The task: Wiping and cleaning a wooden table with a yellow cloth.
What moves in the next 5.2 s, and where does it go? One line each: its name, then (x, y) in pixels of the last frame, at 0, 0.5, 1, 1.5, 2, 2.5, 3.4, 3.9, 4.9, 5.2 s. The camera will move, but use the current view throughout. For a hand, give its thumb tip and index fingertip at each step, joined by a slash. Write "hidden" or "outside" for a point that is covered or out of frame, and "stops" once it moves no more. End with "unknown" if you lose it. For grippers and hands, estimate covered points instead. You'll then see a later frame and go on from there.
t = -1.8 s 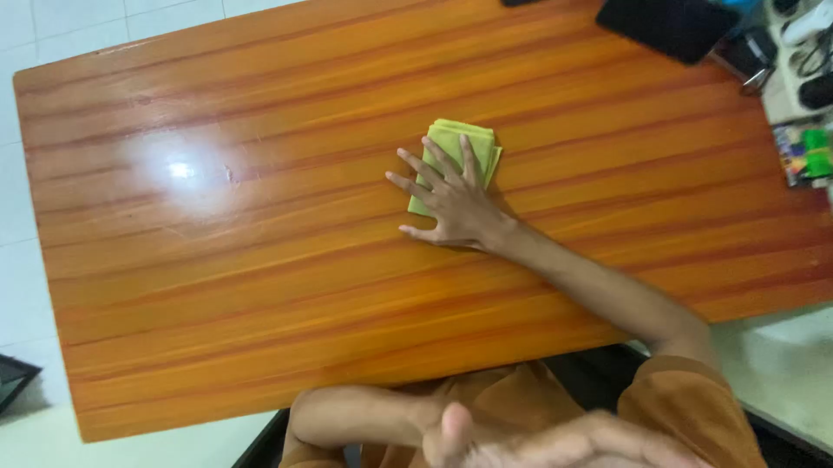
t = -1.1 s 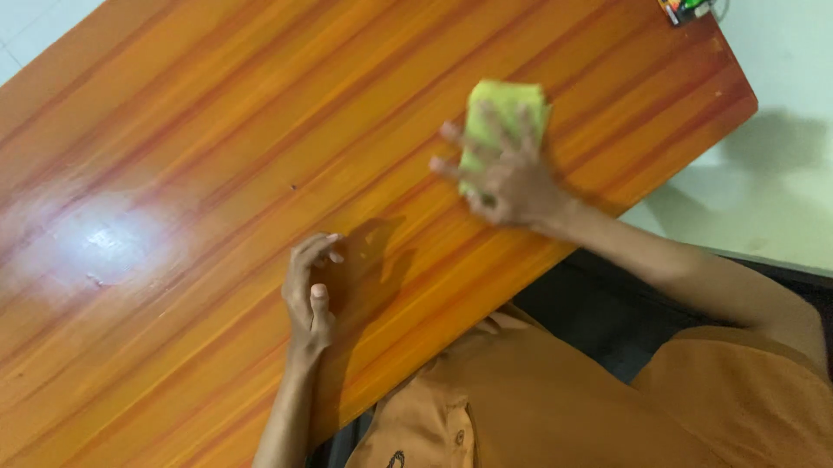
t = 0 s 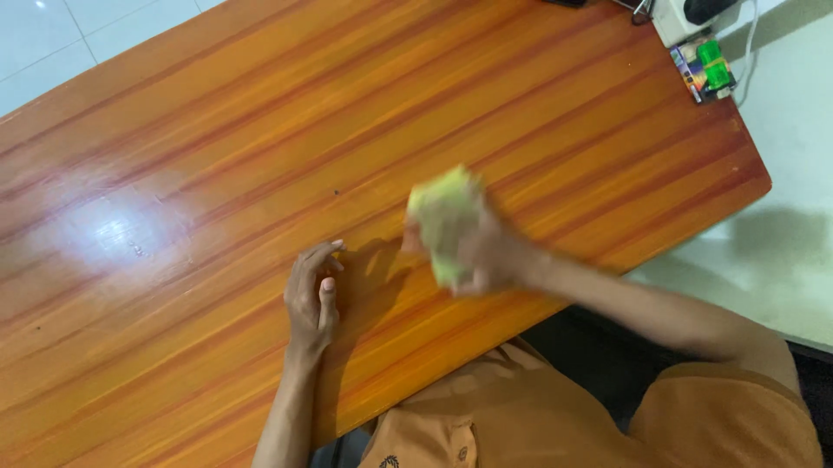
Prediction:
folded yellow cloth: (452, 225) (513, 96) (513, 96) (482, 209) (563, 161) (479, 248) (444, 176) (416, 336) (374, 207) (383, 231)
left hand: (330, 274)/(337, 245) (340, 268)/(341, 247) (332, 267)/(338, 245) (326, 262)/(332, 243) (343, 262)/(348, 252) (331, 256)/(338, 245) (317, 256)/(327, 245) (302, 255)/(309, 246) (303, 255)/(312, 248) (306, 257)/(316, 250)
right hand: (443, 294)/(400, 241) (515, 45)/outside (495, 63)/outside (463, 264)/(448, 203) (545, 188)/(560, 117) (446, 278)/(428, 248) (422, 197)/(409, 146) (420, 386)/(369, 366) (353, 253)/(319, 207) (367, 284)/(332, 238)

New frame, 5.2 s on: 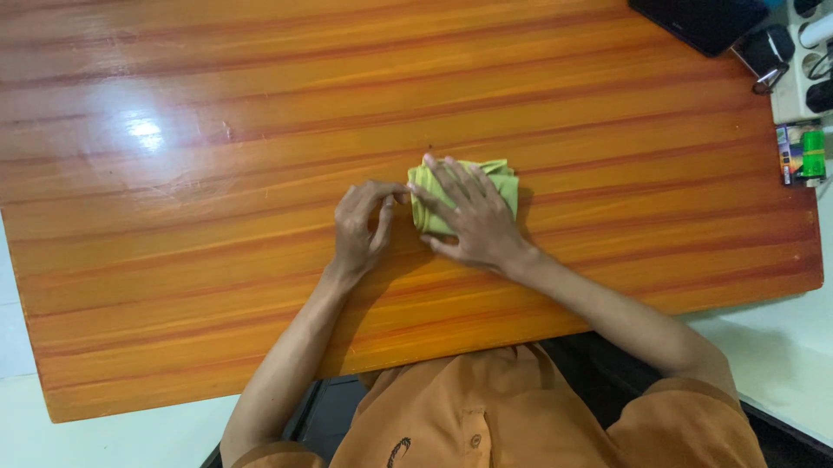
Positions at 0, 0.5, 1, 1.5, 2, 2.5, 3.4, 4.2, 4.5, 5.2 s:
folded yellow cloth: (463, 198) (462, 180) (463, 183) (464, 138) (467, 205) (467, 205) (463, 159) (462, 187) stops
right hand: (421, 244)/(411, 186) (419, 219)/(408, 159) (436, 227)/(415, 173) (432, 176)/(421, 120) (441, 240)/(421, 197) (441, 237)/(424, 191) (433, 197)/(422, 142) (428, 222)/(413, 169) stops

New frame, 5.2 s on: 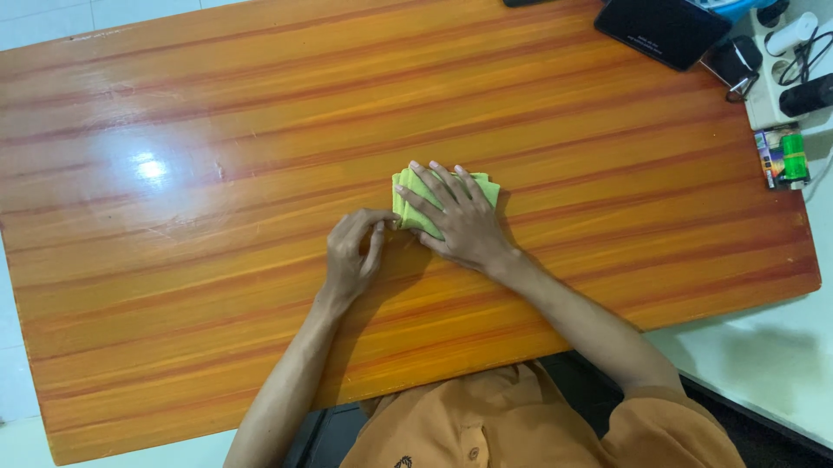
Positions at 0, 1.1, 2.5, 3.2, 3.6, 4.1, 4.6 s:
folded yellow cloth: (445, 203) (444, 203) (439, 211) (424, 163) (458, 202) (434, 193) (481, 160)
left hand: (380, 221)/(393, 216) (381, 221)/(393, 216) (376, 224)/(386, 218) (373, 223)/(385, 220) (373, 223)/(385, 218) (382, 231)/(390, 226) (385, 221)/(363, 176)
right hand: (415, 239)/(397, 189) (415, 241)/(396, 190) (413, 260)/(388, 205) (389, 197)/(376, 146) (437, 239)/(414, 195) (409, 235)/(384, 191) (444, 187)/(443, 141)

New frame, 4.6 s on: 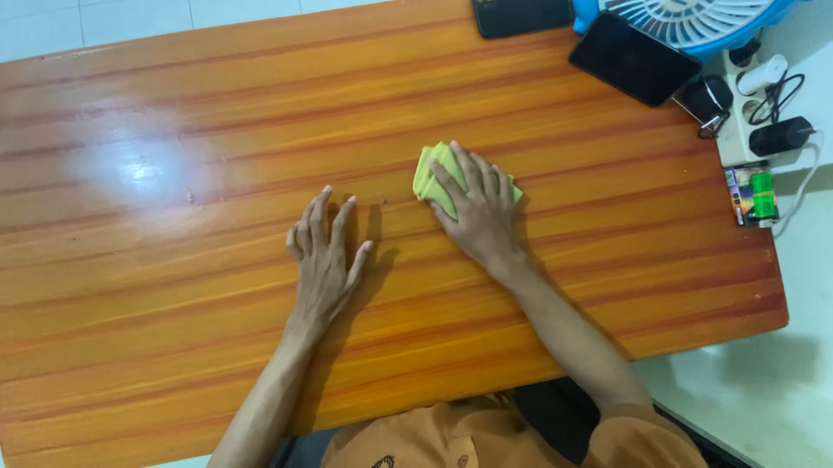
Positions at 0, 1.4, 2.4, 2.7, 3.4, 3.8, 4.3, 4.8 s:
folded yellow cloth: (465, 185) (461, 204) (465, 344) (593, 241) (665, 217) (468, 292) (373, 279) (387, 213)
left hand: (369, 243)/(348, 200) (389, 239)/(362, 195) (375, 238)/(361, 201) (374, 245)/(361, 206) (373, 245)/(362, 206) (363, 244)/(354, 210) (457, 366)/(442, 344) (359, 257)/(337, 232)
right hand: (429, 209)/(428, 166) (423, 231)/(416, 186) (456, 386)/(433, 360) (561, 252)/(566, 214) (624, 227)/(639, 191) (452, 329)/(423, 296) (367, 301)/(329, 307) (395, 220)/(376, 181)

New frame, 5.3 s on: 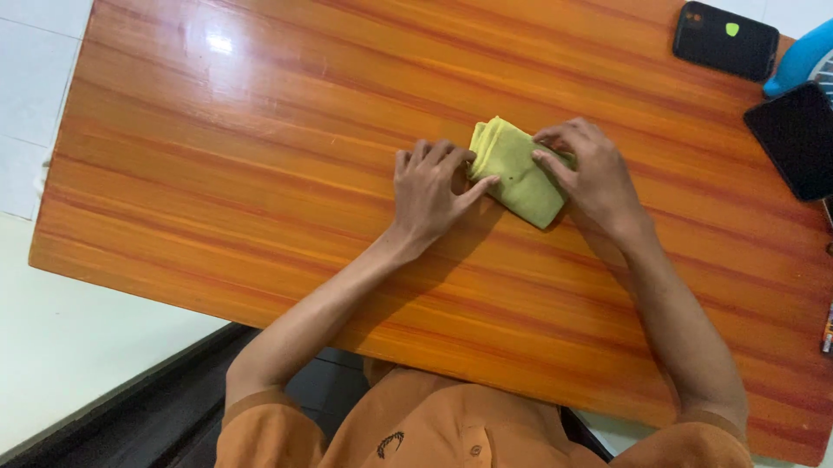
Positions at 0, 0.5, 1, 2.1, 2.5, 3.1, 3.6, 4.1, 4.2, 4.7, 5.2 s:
folded yellow cloth: (521, 172) (513, 167) (493, 162) (483, 154) (484, 184) (296, 252) (274, 135) (358, 113) (390, 78) (284, 143) (396, 235)
left hand: (496, 180)/(468, 160) (478, 191)/(454, 182) (454, 178)/(434, 168) (437, 167)/(424, 159) (463, 183)/(462, 174) (566, 390)/(602, 367) (577, 364)/(596, 356) (569, 369)/(560, 349) (565, 371)/(559, 350) (538, 353)/(557, 345) (515, 362)/(533, 358)
right hand: (536, 153)/(540, 139) (525, 147)/(528, 139) (482, 205)/(473, 144) (453, 192)/(449, 125) (471, 224)/(452, 183) (302, 297)/(242, 279) (267, 166)/(228, 135) (371, 143)/(328, 108) (386, 117)/(354, 76) (279, 171)/(237, 141) (390, 270)/(357, 251)

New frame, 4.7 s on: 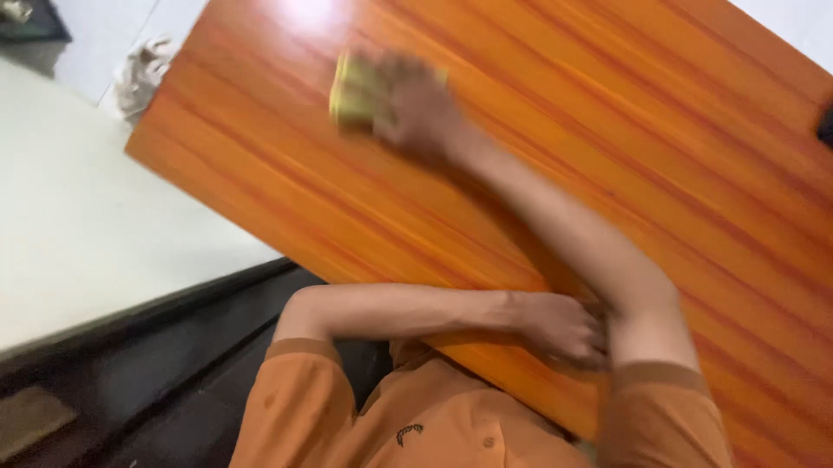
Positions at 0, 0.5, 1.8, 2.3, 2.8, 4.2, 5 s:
folded yellow cloth: (385, 95) (479, 218) (596, 351) (635, 352) (720, 288) (677, 252) (667, 251)
left hand: (582, 371)/(604, 369) (557, 374)/(577, 374) (579, 365)/(597, 359) (573, 361)/(588, 357) (576, 339)/(589, 347) (583, 342)/(599, 349) (581, 336)/(596, 340)
right hand: (370, 123)/(342, 80) (461, 252)/(443, 225) (531, 353)/(564, 313) (580, 338)/(615, 303) (665, 260)/(733, 225) (599, 251)/(661, 201) (609, 257)/(658, 212)

